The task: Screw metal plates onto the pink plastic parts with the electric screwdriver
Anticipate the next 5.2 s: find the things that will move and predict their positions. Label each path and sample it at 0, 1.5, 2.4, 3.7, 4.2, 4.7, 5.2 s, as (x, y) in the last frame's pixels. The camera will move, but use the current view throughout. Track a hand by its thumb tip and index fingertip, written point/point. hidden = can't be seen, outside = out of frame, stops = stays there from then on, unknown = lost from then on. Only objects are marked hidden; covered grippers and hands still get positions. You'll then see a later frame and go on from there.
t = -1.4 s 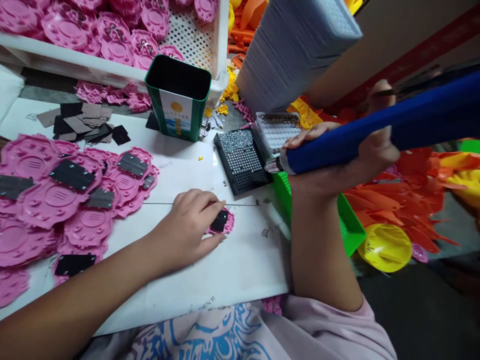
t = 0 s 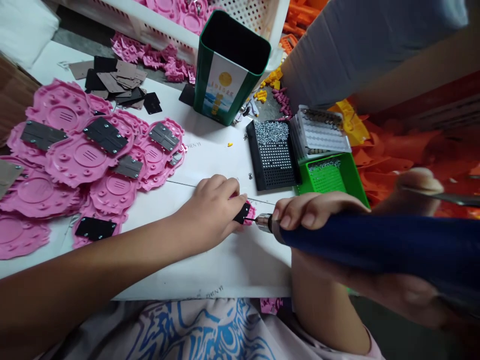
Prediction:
blue electric screwdriver: hidden (460, 126) (393, 217) (427, 222) (454, 167) (472, 130) (474, 128)
small pink plastic part with black plate: (242, 213) (239, 223) (241, 224) (239, 225) (236, 218) stops
left hand: (238, 224)/(243, 203) (239, 242)/(245, 206) (239, 245)/(246, 204) (232, 238)/(248, 206) (240, 243)/(240, 194) stops

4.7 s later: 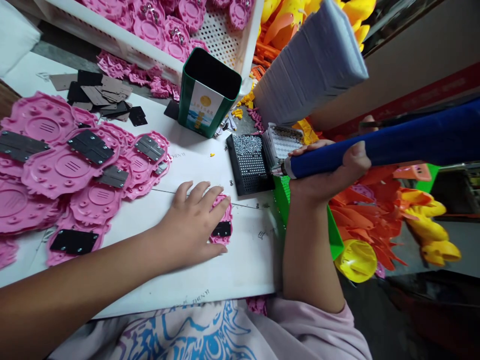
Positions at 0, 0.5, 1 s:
blue electric screwdriver: (375, 148) (375, 147) (357, 204)
right hand: (361, 137)/(334, 133) (356, 143)/(335, 146) (437, 208)/(392, 156)

